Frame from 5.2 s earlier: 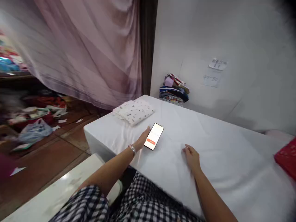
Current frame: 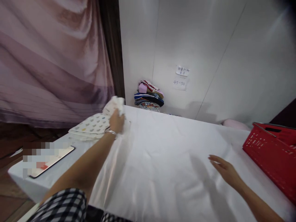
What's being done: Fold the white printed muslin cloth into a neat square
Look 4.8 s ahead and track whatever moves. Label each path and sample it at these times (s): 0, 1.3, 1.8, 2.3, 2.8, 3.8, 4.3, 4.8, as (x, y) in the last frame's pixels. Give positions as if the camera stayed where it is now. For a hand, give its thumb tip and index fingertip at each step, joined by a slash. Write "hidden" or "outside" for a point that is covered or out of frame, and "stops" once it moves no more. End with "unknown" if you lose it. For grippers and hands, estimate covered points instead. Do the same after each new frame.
white muslin cloth with small plant prints: (116, 109) (148, 155) (154, 163) (154, 162) (152, 162) (148, 165) (188, 64) (167, 139)
left hand: (123, 115)/(120, 112) (114, 155)/(113, 152) (130, 145)/(130, 140) (148, 140)/(153, 135) (137, 148)/(143, 146) (115, 154)/(124, 151) (141, 24)/(139, 30) (129, 133)/(133, 133)
right hand: (211, 161)/(209, 157) (184, 172)/(182, 158) (190, 161)/(188, 152) (179, 146)/(177, 144) (184, 179)/(174, 172) (191, 198)/(186, 198) (275, 52)/(267, 51) (186, 171)/(182, 170)

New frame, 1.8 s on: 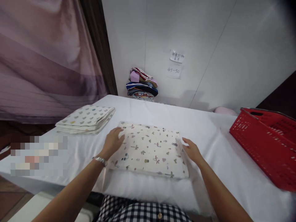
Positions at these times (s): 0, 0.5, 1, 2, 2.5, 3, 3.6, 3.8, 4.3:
white muslin cloth with small plant prints: (149, 150) (149, 149) (146, 149) (142, 152) (180, 45) (161, 127) (157, 132) stops
left hand: (123, 135)/(123, 130) (143, 129)/(147, 125) (131, 138)/(137, 135) (109, 145)/(118, 142) outside (122, 124)/(126, 124) (161, 167)/(160, 168) (164, 169)/(163, 168) (166, 174)/(165, 175)
right hand: (182, 146)/(180, 139) (173, 133)/(171, 131) (176, 161)/(167, 156) (182, 176)/(178, 176) (269, 29)/(262, 29) (178, 155)/(174, 154) (176, 150)/(174, 150) (183, 144)/(183, 141) (184, 139)/(187, 136)

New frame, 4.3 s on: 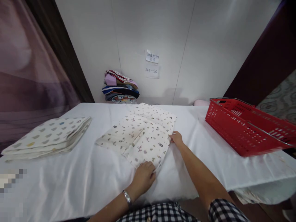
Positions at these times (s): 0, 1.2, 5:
white muslin cloth with small plant prints: (141, 134) (136, 145) (128, 148)
right hand: (168, 135)/(172, 131) (181, 128)/(182, 129) (167, 168)/(163, 166)

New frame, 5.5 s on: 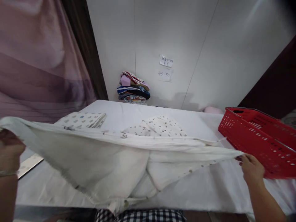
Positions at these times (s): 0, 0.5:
white muslin cloth with small plant prints: (136, 159) (149, 159)
right hand: (240, 154)/(240, 155) (225, 155)/(224, 154)

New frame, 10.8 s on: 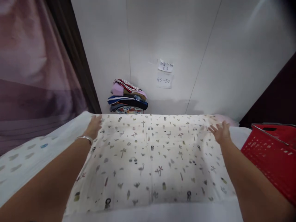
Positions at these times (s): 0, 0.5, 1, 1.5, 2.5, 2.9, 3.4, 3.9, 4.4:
white muslin cloth with small plant prints: (153, 159) (149, 163) (153, 159) (144, 206) (138, 203) (131, 203) (129, 200) (119, 214) outside
right hand: (223, 123)/(222, 120) (237, 189)/(230, 177) (251, 196)/(241, 191) outside (231, 181)/(228, 170) outside (162, 219)/(154, 195) unknown

